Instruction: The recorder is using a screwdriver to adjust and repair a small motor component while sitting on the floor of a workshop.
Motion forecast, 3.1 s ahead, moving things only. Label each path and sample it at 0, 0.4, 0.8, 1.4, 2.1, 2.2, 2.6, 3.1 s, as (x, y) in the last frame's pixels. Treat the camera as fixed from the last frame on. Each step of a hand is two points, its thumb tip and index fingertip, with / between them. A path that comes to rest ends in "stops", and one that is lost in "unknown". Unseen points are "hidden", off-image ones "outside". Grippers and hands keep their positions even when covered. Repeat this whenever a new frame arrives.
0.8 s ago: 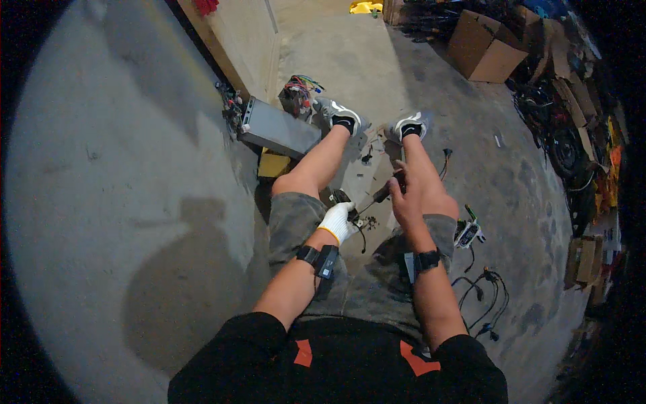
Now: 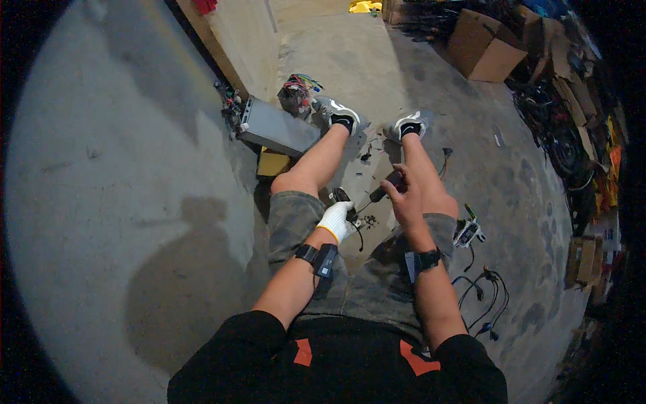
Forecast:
black-handled screwdriver: (381, 192) (382, 191) (378, 190) (379, 189) (379, 191) (376, 191) (375, 190) (407, 177)
right hand: (391, 181)/(395, 166) (390, 181)/(393, 165) (384, 181)/(391, 163) (382, 182)/(394, 161) (388, 184)/(398, 160) (389, 186)/(396, 161) (381, 184)/(389, 163) (424, 169)/(436, 161)

